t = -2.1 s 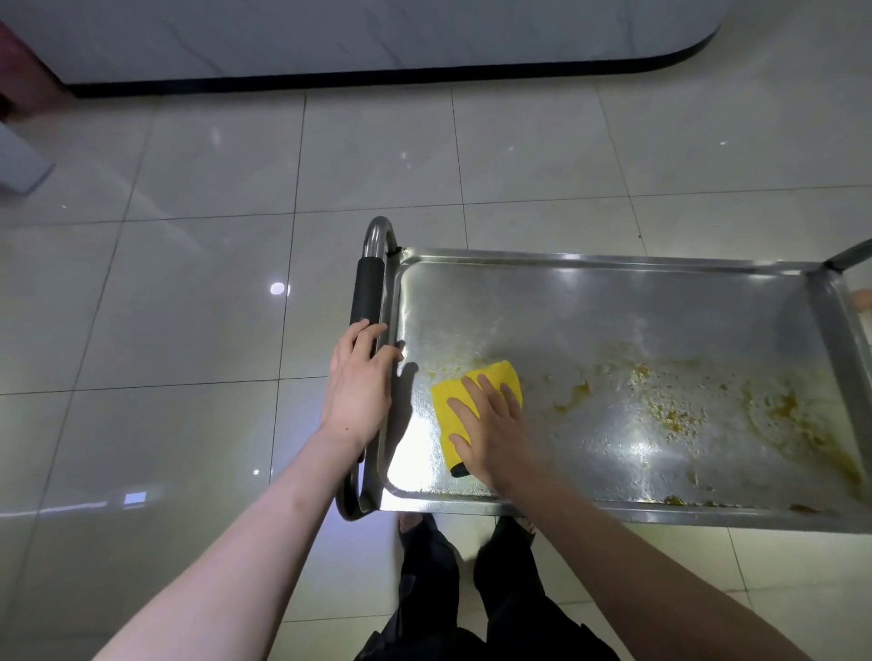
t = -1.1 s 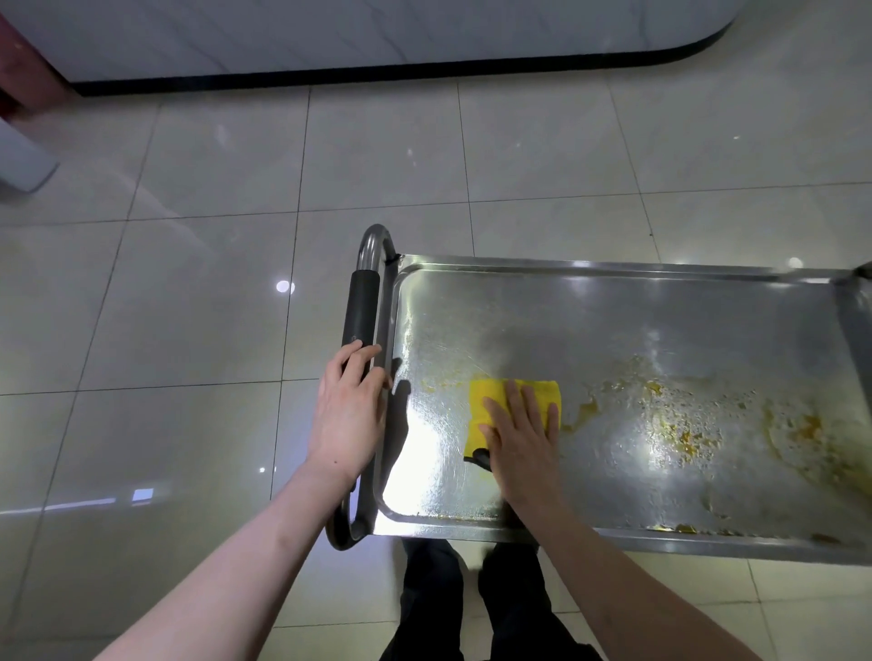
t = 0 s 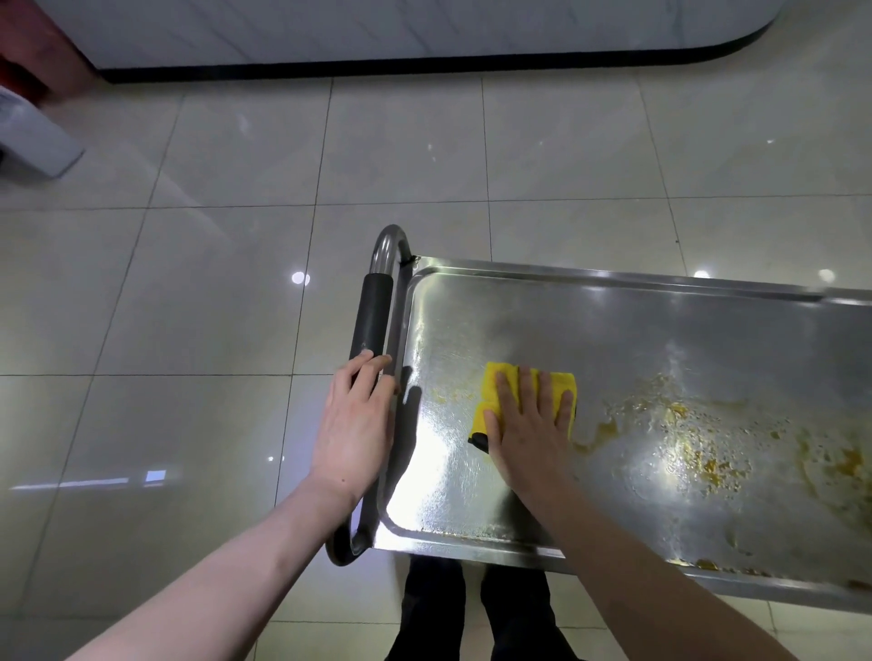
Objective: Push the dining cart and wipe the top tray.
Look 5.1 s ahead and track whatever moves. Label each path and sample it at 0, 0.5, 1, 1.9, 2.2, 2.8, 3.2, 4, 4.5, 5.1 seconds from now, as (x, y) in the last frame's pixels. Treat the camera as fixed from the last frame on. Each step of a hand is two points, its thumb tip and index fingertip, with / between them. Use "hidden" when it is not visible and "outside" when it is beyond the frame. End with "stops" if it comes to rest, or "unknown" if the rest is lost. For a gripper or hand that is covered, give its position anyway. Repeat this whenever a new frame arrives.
stainless steel dining cart: (647, 413) (622, 412) (648, 415) (640, 411) (634, 413) (640, 415) (626, 409) (634, 412) (637, 409) (647, 414)
yellow cloth with dark backing: (526, 406) (444, 396) (503, 427) (472, 429) (438, 435) (457, 481) (429, 476) (443, 482) (465, 397) (478, 477)
right hand: (493, 413)/(508, 375) (413, 403)/(419, 363) (474, 435)/(487, 398) (441, 438)/(443, 400) (408, 455)/(415, 425) (428, 516)/(422, 463) (399, 508)/(406, 481) (415, 520)/(403, 475) (438, 423)/(430, 386) (452, 516)/(437, 467)

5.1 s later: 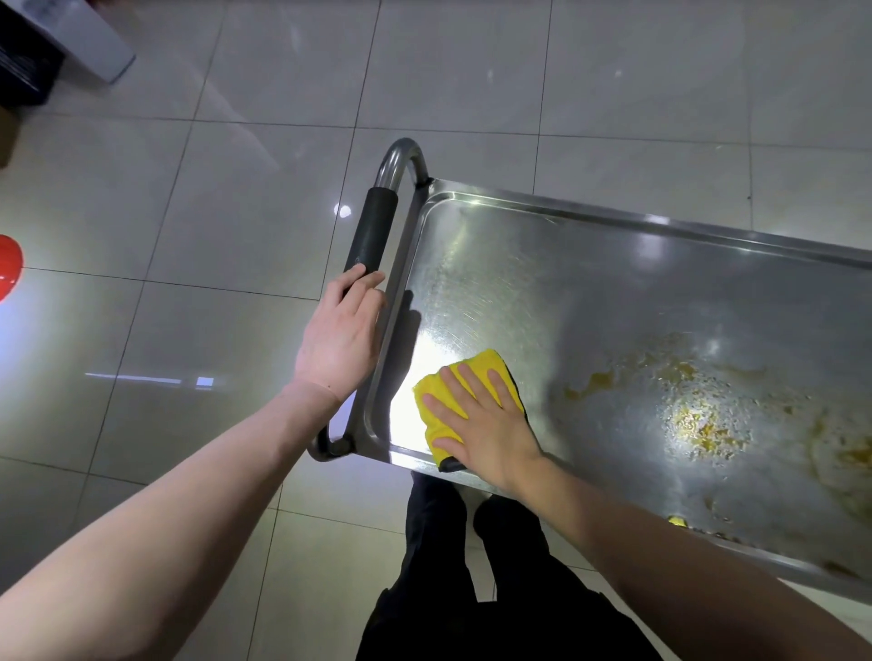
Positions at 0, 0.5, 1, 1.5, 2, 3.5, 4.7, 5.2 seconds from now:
stainless steel dining cart: (647, 361) (655, 363) (662, 369) (664, 388) (660, 368) (644, 381) (671, 391) (674, 387)
yellow cloth with dark backing: (469, 406) (508, 334) (481, 387) (496, 421) (524, 338) (402, 420) (529, 376) (552, 411)
left hand: (359, 323)/(375, 310) (363, 315)/(376, 308) (363, 314)/(375, 303) (364, 314)/(376, 296) (358, 314)/(371, 300) (357, 315)/(374, 303) (359, 317)/(376, 296) (365, 312)/(379, 293)
right hand: (438, 437)/(429, 391) (477, 352)/(474, 317) (448, 412)/(444, 368) (470, 445)/(462, 407) (492, 356)/(489, 319) (378, 440)/(374, 413) (507, 403)/(494, 370) (551, 454)/(515, 445)

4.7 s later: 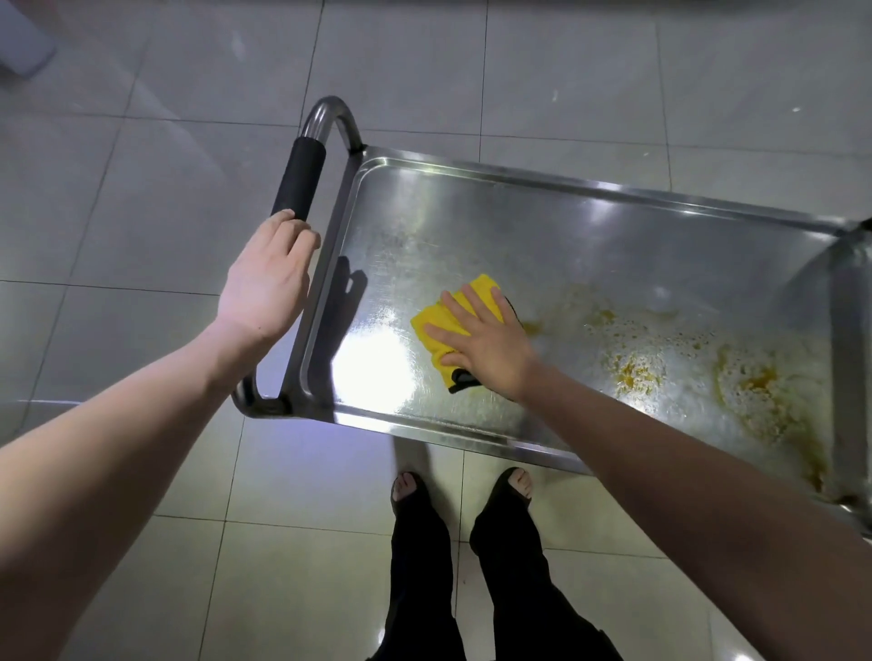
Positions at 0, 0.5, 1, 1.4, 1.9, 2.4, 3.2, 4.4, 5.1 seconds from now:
stainless steel dining cart: (589, 322) (594, 322) (594, 323) (590, 325) (590, 324) (591, 330) (594, 326) (604, 332) (608, 331)
yellow cloth with dark backing: (465, 330) (487, 360) (487, 367) (495, 383) (508, 379) (524, 323) (535, 381) (553, 401) (573, 344)
left hand: (286, 264)/(303, 243) (292, 260)/(306, 242) (398, 386)/(400, 372) (420, 414)/(391, 401) (419, 412)/(401, 393) (406, 431)/(417, 398) (464, 396)/(468, 367) (464, 394)/(468, 362) (459, 406)/(465, 364)
right hand: (445, 356)/(432, 327) (488, 401)/(454, 397) (453, 374)/(445, 341) (461, 397)/(453, 359) (476, 389)/(463, 356) (494, 336)/(480, 306) (505, 397)/(493, 361) (527, 421)/(513, 384) (542, 362)/(524, 330)

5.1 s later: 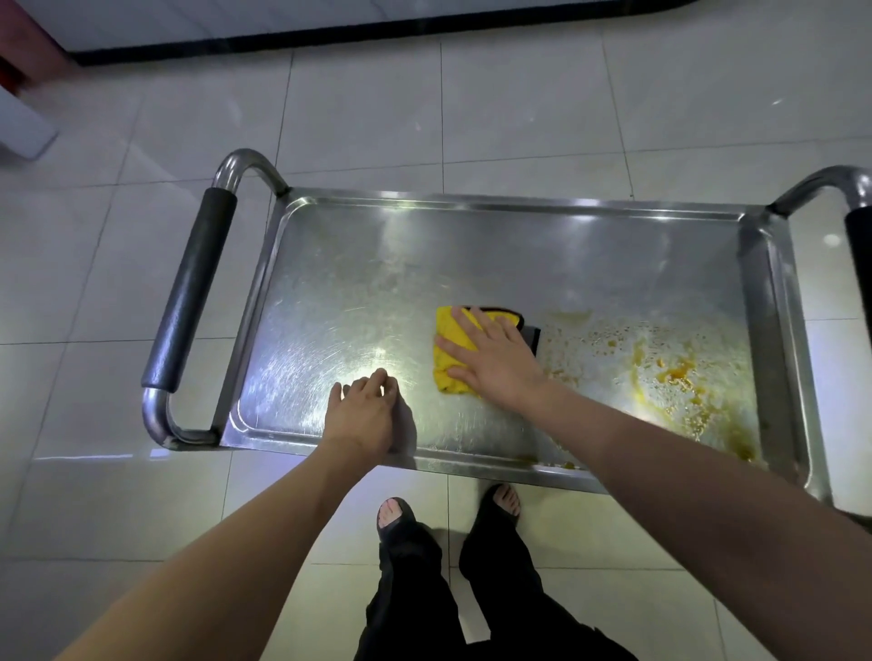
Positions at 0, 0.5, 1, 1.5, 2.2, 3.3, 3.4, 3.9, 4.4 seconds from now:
stainless steel dining cart: (519, 334) (516, 335) (519, 333) (518, 336) (523, 335) (512, 339) (512, 340) (500, 335) (509, 334)
yellow cloth with dark backing: (482, 349) (478, 399) (508, 342) (529, 364) (538, 367) (506, 421) (518, 426) (530, 426) (545, 431)
left hand: (379, 420)/(386, 378) (377, 409)/(389, 377) (379, 422)/(388, 381) (369, 407)/(393, 372) (437, 401)/(454, 372) (427, 408)/(452, 379) (424, 407)/(453, 377) (422, 405)/(449, 378) (433, 404)/(445, 384)
right hand: (449, 369)/(440, 340) (455, 422)/(438, 390) (475, 358)/(464, 327) (499, 379)/(485, 348) (511, 383)/(493, 353) (469, 443)/(476, 388) (481, 446)/(488, 391) (488, 446)/(501, 385) (508, 451)/(517, 394)

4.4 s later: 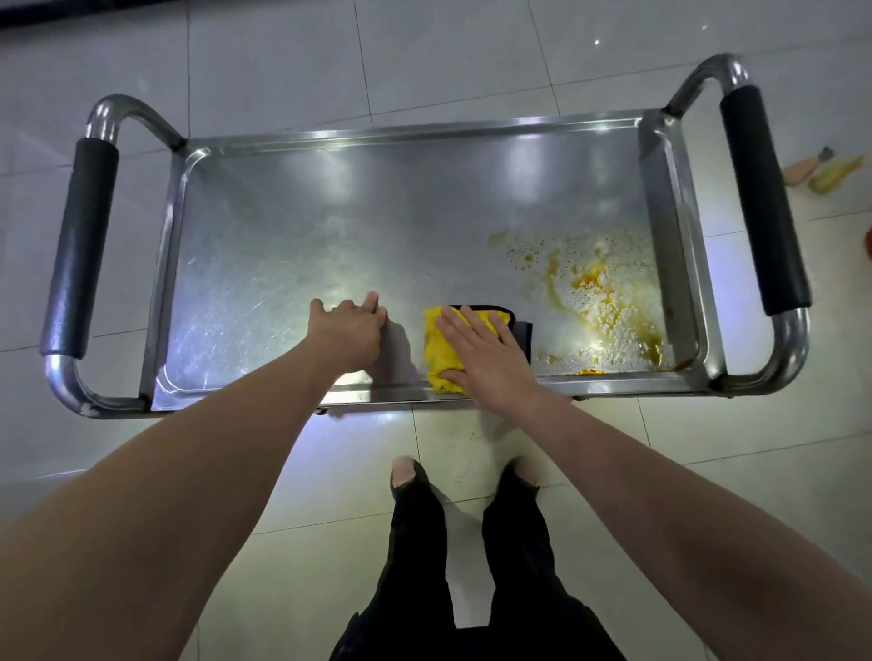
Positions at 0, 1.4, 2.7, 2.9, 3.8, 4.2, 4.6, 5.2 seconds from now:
stainless steel dining cart: (428, 259) (433, 258) (434, 253) (436, 254) (447, 259) (440, 253) stops
yellow cloth with dark backing: (474, 348) (449, 370) (525, 357) (524, 350) (514, 256) (522, 312) (522, 234) (535, 329)
left hand: (361, 336)/(374, 318) (360, 337)/(378, 311) (434, 322)/(447, 297) (435, 319)/(447, 297) (437, 330)/(445, 296) (438, 337)/(445, 300) stops
right hand: (441, 372)/(444, 317) (424, 402)/(413, 352) (503, 377)/(491, 342) (502, 366)/(486, 333) (487, 274)/(473, 243) (500, 332)/(483, 298) (494, 247)/(482, 214) (513, 351)/(497, 315)

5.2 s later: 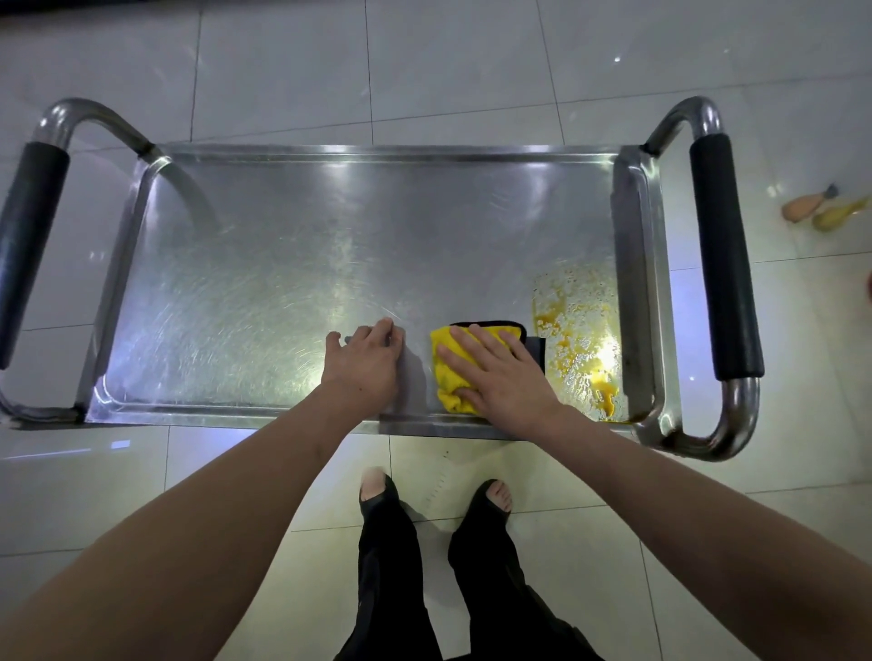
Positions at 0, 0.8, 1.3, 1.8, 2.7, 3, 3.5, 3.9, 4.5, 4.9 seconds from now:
stainless steel dining cart: (390, 282) (389, 282) (380, 284) (373, 285) (379, 291) (381, 292) (377, 285) (361, 285) (386, 282) (427, 275)
yellow cloth with dark backing: (484, 367) (503, 316) (504, 383) (525, 386) (535, 390) (524, 369) (514, 339) (517, 342) (524, 342) (526, 341)
left hand: (380, 371)/(394, 331) (381, 368)/(395, 328) (381, 369)/(396, 332) (377, 369)/(394, 332) (380, 369)/(393, 333) (379, 373)/(393, 332) (377, 367)/(393, 333) (391, 355)/(399, 331) (522, 351)/(522, 330) (540, 348)/(542, 313)
right hand: (458, 388)/(447, 348) (473, 335)/(464, 295) (480, 411)/(464, 364) (495, 409)/(485, 364) (509, 411)/(494, 367) (497, 388)/(485, 348) (485, 352)/(473, 310) (551, 348)/(542, 321) (736, 306)/(736, 279) (714, 300)/(740, 260)

